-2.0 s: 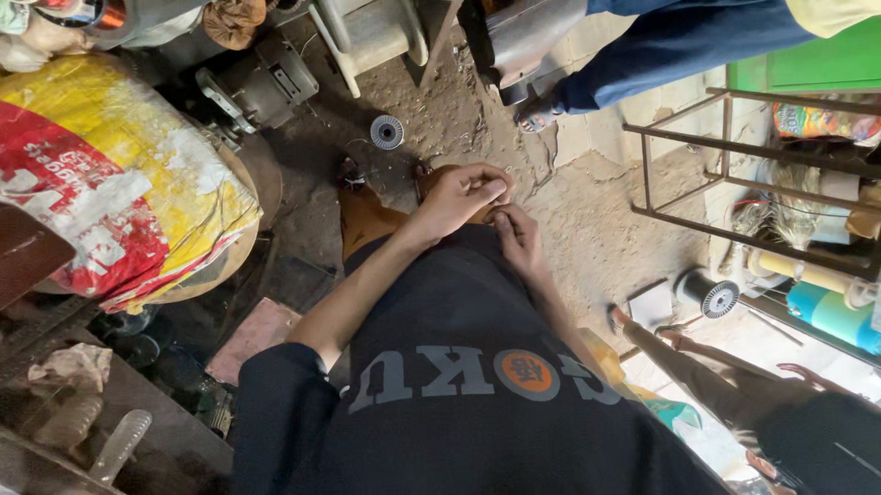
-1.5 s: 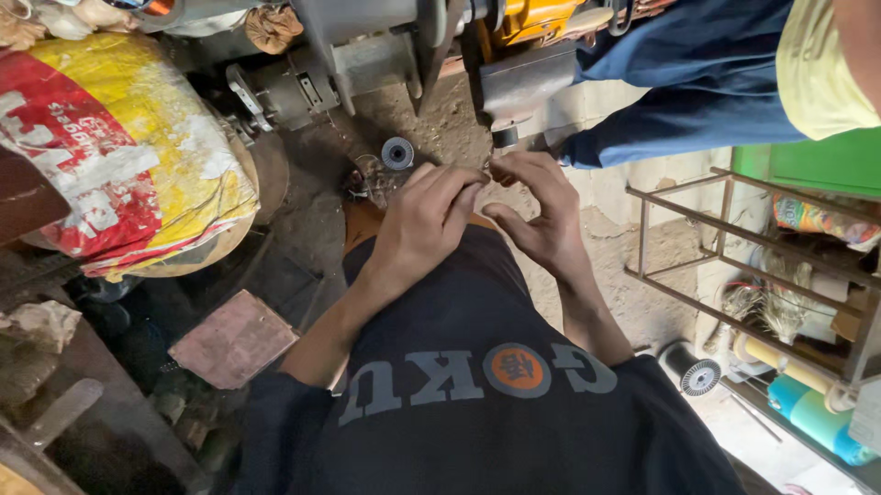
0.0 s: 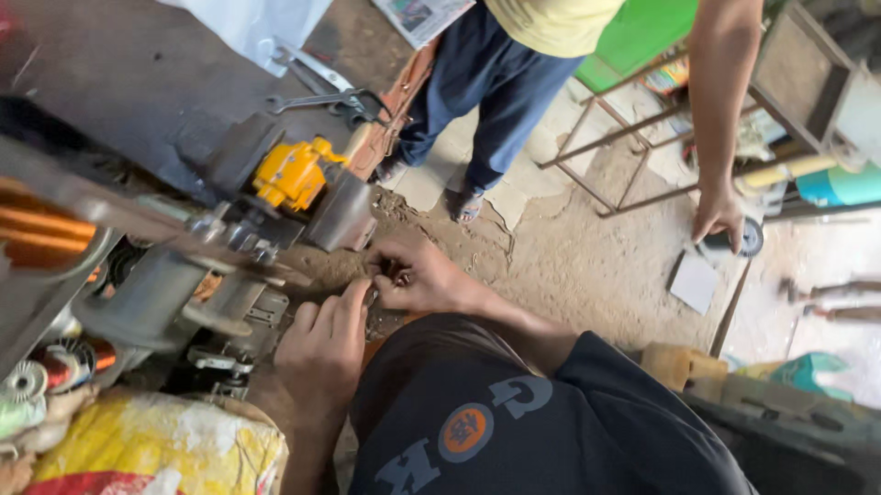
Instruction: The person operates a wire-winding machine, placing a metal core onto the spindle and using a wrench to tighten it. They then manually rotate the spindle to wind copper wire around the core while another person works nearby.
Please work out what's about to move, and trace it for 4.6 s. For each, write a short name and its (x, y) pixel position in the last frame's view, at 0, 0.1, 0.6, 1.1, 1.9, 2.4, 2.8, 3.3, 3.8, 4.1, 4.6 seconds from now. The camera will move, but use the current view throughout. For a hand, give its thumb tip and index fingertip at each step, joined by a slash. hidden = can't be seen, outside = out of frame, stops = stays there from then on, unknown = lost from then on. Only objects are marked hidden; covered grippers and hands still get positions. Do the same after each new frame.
metal winding arm with two grey bobbins: (172, 268) (172, 268) (172, 268) (172, 268) (172, 268) (172, 268) (172, 268) (172, 268) outside (9, 10) (61, 20)
thin copper wire strand: (374, 279) (385, 251) (411, 181) (433, 168) (460, 199) (441, 156) (407, 128) (297, 102) (99, 55) outside outside
left hand: (362, 303)/(361, 277) (370, 268)/(369, 255) (392, 198)/(382, 196) (408, 170)/(408, 169) (445, 194)/(438, 186) (415, 149)/(409, 144) (310, 129)/(301, 114) (22, 324)/(57, 321) outside outside outside
right hand: (380, 286)/(371, 268) (392, 262)/(385, 240) (447, 179)/(458, 165) (444, 183)/(452, 156) (471, 211)/(479, 188) (476, 192)/(476, 168) (496, 152)/(491, 133) (211, 296)/(191, 294) (204, 26)/outside outside outside

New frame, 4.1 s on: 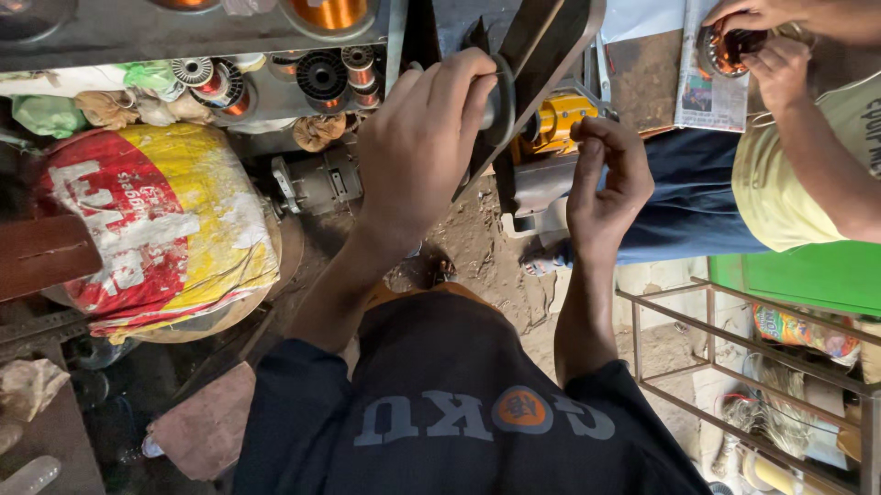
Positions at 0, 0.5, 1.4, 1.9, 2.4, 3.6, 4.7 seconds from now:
metal winding arm with two grey bobbins: (507, 96) (503, 105) (482, 110) (488, 106) (499, 117) (490, 123) (407, 130)
thin copper wire strand: (530, 94) (497, 76) (503, 107) (507, 126) (537, 131) hidden hidden
left hand: (493, 80)/(481, 68) (479, 80)/(464, 82) (471, 74)/(450, 74) (493, 124)/(472, 114) (504, 134)/(496, 114) (528, 91)/(521, 83) (428, 157)/(429, 121)
right hand: (594, 135)/(590, 122) (571, 109)/(564, 95) (519, 102)/(513, 91) (521, 148)/(525, 123) (593, 114)/(579, 123) (553, 104)/(549, 95) (500, 125)/(504, 111)

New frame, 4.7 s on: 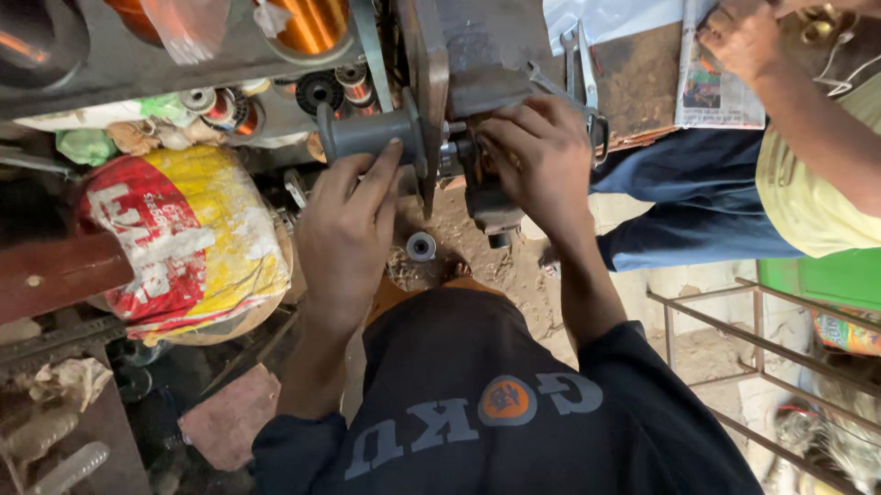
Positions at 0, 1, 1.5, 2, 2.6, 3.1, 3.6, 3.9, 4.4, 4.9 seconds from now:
metal winding arm with two grey bobbins: (410, 131) (398, 136) (397, 123) (402, 110) (411, 96) (411, 88) (403, 56) (400, 74) (433, 84) (416, 59)
left hand: (401, 178)/(398, 143) (469, 188)/(451, 164) (444, 176)/(441, 160) (469, 169)/(446, 154) (407, 123)/(390, 103) (406, 125)/(401, 89) (425, 99)/(413, 60) (423, 111)/(415, 85) (427, 140)/(427, 107) (417, 148)/(408, 116)
right hand: (483, 136)/(485, 122) (450, 75)/(444, 71) (465, 140)/(464, 121) (466, 73)/(462, 65) (464, 38)/(457, 33) (464, 22)/(454, 24) (476, 64)/(472, 57) (495, 82)/(493, 71) (491, 35)/outside (465, 35)/outside

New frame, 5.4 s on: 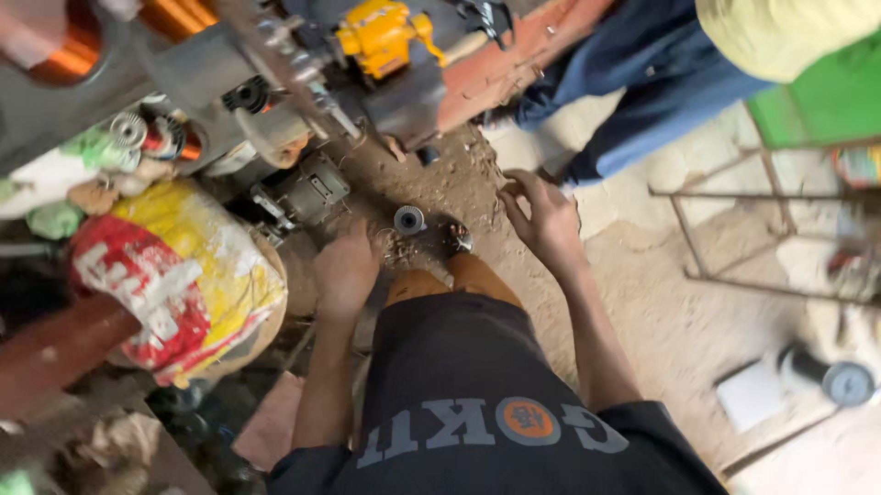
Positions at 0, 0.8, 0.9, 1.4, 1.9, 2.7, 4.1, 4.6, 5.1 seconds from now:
olive printed insulation sheet: hidden hidden hidden hidden (545, 58) (459, 169) (362, 61) stops
metal winding arm with two grey bobbins: (255, 76) (255, 76) (255, 76) (255, 76) (255, 76) (255, 76) (255, 76) (255, 76) (285, 118)
left hand: (381, 240)/(362, 227) (325, 326)/(302, 318) (307, 334)/(280, 331) (359, 394)/(340, 385) (365, 417)/(354, 406) (394, 313)/(384, 293) (264, 146)/(253, 127) (269, 153)/(277, 153) (256, 161)/(267, 152)
right hand: (502, 196)/(508, 175) (482, 192)/(483, 189) (488, 197)/(488, 191) (538, 108)/(562, 79) (552, 96)/(554, 93) (525, 172)/(525, 160) (522, 71)/(523, 62) (435, 195)/(437, 191) (349, 214)/(351, 176)

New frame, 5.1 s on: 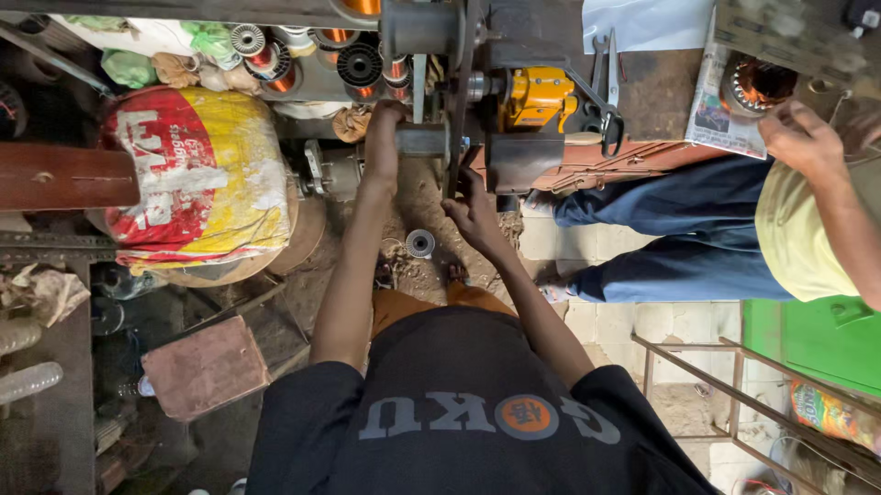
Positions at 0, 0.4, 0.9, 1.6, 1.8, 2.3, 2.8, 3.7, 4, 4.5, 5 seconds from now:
metal winding arm with two grey bobbins: (447, 85) (438, 87) (454, 89) (447, 94) (442, 97) (437, 91) (449, 80) (422, 92) (421, 85) (439, 116) (452, 108)
yellow crank with wooden handle: (564, 127) (564, 127) (564, 127) (564, 127) (564, 127) (564, 127) (560, 135) (568, 158) (589, 149) (618, 76) (579, 76)
left hand: (392, 109)/(403, 107) (365, 137)/(374, 117) (436, 217)/(441, 214) (436, 223)/(439, 221) (433, 230)/(437, 226) (431, 232)/(437, 228) (430, 216)/(438, 222) (428, 239)/(435, 245) (429, 244)/(434, 245) (434, 251)/(437, 246) (435, 255)/(441, 255)
right hand: (442, 198)/(459, 166) (435, 202)/(449, 171) (452, 203)/(466, 165) (452, 209)/(460, 173) (446, 212)/(452, 172) (449, 204)/(451, 172) (554, 166)/(555, 139) (593, 129)/(599, 121) (622, 123)/(626, 86) (652, 55)/(636, 27) (588, 65)/(577, 63)

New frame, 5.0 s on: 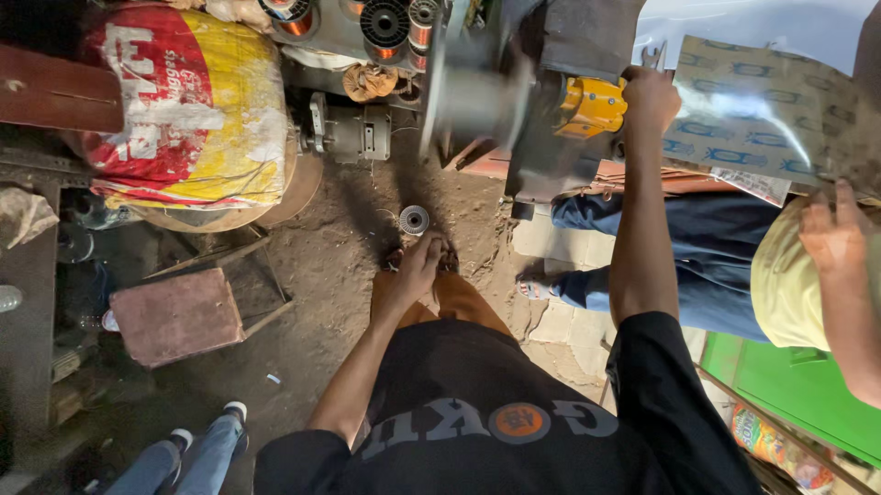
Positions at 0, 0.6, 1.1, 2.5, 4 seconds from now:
metal winding arm with two grey bobbins: (489, 94) (479, 74) (474, 81) (461, 85) (482, 59)
yellow crank with wooden handle: (626, 89) (620, 163) (654, 44) (648, 54) (660, 47)
right hand: (636, 80)/(626, 75) (629, 153)/(631, 161) (664, 38)/(664, 29) (666, 32)/(666, 35) (678, 24)/(672, 29)

